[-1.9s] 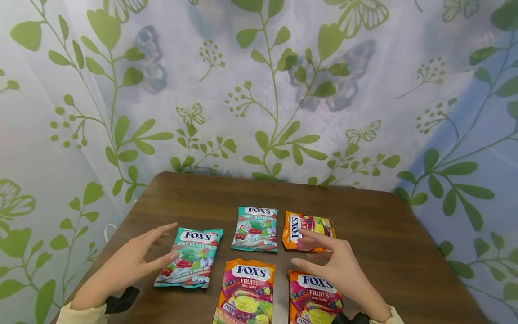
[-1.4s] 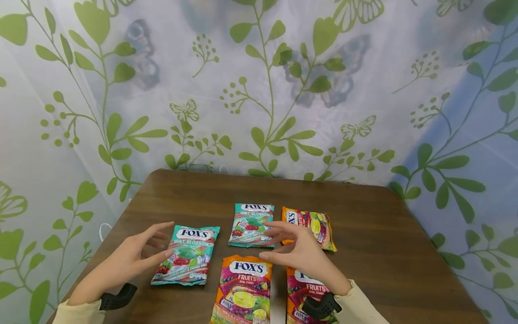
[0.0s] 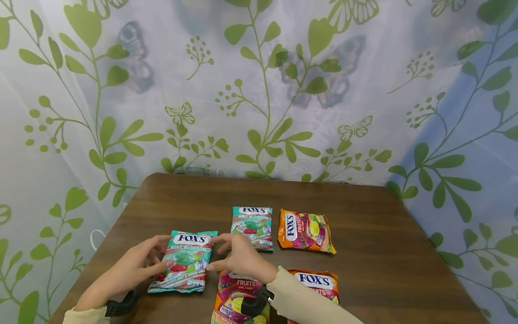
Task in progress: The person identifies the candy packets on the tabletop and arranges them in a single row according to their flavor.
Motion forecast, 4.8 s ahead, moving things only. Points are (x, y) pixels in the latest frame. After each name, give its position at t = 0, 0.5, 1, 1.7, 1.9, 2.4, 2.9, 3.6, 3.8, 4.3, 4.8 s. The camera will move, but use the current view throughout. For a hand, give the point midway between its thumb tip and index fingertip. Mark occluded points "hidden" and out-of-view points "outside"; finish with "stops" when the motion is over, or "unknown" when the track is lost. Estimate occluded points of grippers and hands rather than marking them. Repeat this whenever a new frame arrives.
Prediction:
teal Fox's mint candy packet: (184, 261) (184, 260) (185, 261) (184, 261) (183, 260) (181, 253) (174, 229) (162, 209) (160, 205) (158, 197) (159, 200)
left hand: (175, 252) (177, 254) (179, 257) (179, 257) (179, 256) (176, 249) (168, 227) (158, 206) (155, 202) (151, 194) (151, 196)
right hand: (211, 255) (205, 258) (202, 259) (201, 262) (200, 262) (198, 253) (190, 230) (179, 210) (177, 206) stops

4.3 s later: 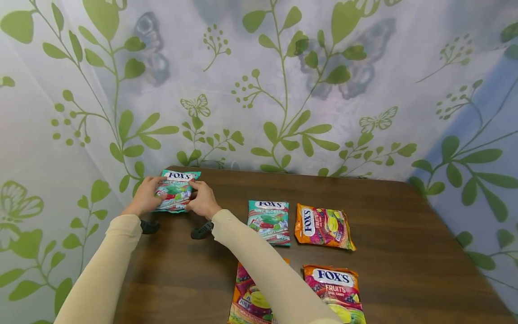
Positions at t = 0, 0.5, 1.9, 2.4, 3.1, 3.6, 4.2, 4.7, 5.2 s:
left hand: (168, 187) (168, 189) (192, 193) (212, 199) (229, 203) (242, 209) (252, 217) (255, 219) (257, 221)
right hand: (189, 195) (191, 198) (205, 207) (211, 224) (224, 234) (260, 221) (281, 217) (285, 220) (284, 220)

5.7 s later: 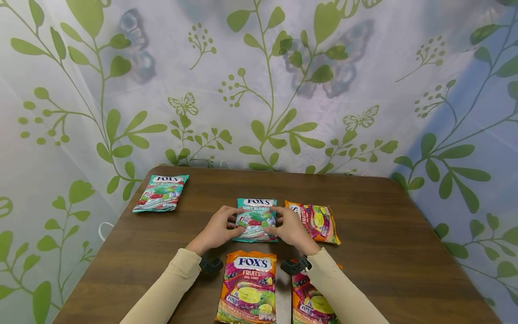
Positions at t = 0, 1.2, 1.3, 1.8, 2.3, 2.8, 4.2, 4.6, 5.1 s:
teal Fox's mint candy packet: (257, 220) (253, 219) (251, 218) (243, 211) (232, 205) (221, 199) (209, 193) stops
left hand: (248, 221) (245, 219) (243, 217) (235, 211) (224, 205) (213, 198) (200, 190) stops
right hand: (271, 219) (268, 219) (266, 218) (258, 211) (246, 205) (234, 198) (222, 193) stops

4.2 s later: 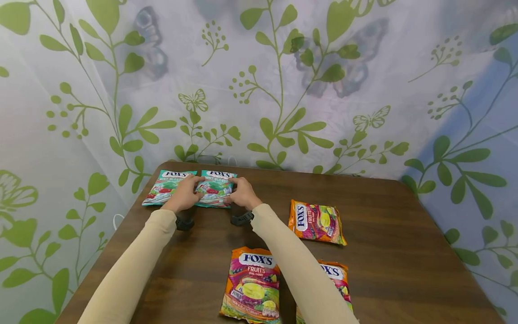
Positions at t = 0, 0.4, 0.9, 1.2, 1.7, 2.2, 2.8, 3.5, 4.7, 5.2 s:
left hand: (207, 186) (207, 187) (208, 187) (208, 188) (208, 188) (223, 188) (255, 194) (282, 213) (295, 214) (300, 217)
right hand: (229, 190) (229, 191) (231, 191) (231, 192) (235, 195) (240, 197) (271, 205) (317, 214) (343, 220) (339, 221)

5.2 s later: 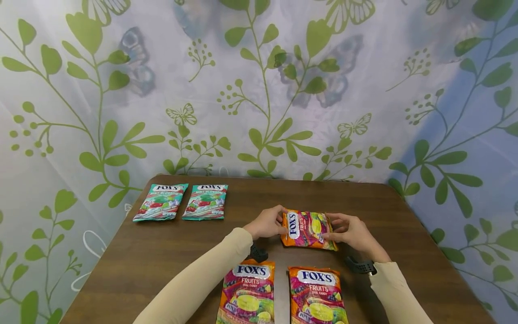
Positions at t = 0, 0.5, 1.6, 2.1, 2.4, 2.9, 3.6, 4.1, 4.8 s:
orange Fox's fruit candy packet: (308, 229) (308, 229) (307, 232) (305, 233) (304, 232) (301, 233) (287, 226) (272, 216) (259, 208)
left hand: (292, 223) (294, 224) (296, 226) (295, 226) (295, 226) (294, 226) (283, 217) (273, 206) (260, 194)
right hand: (329, 226) (327, 227) (326, 230) (325, 231) (325, 232) (323, 233) (308, 230) (291, 225) (266, 216)

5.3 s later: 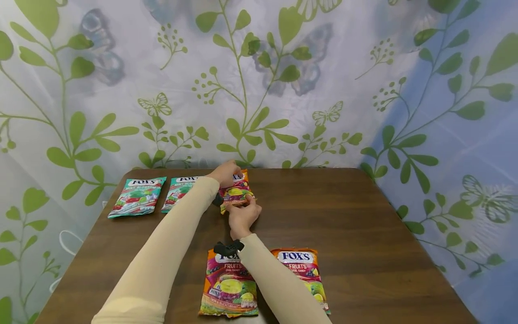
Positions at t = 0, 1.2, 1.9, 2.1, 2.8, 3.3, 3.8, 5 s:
left hand: (240, 180) (240, 183) (239, 183) (240, 180) (246, 174) (243, 185) (236, 202) (219, 242)
right hand: (239, 199) (232, 200) (234, 205) (236, 205) (240, 200) (241, 214) (245, 229) (250, 262)

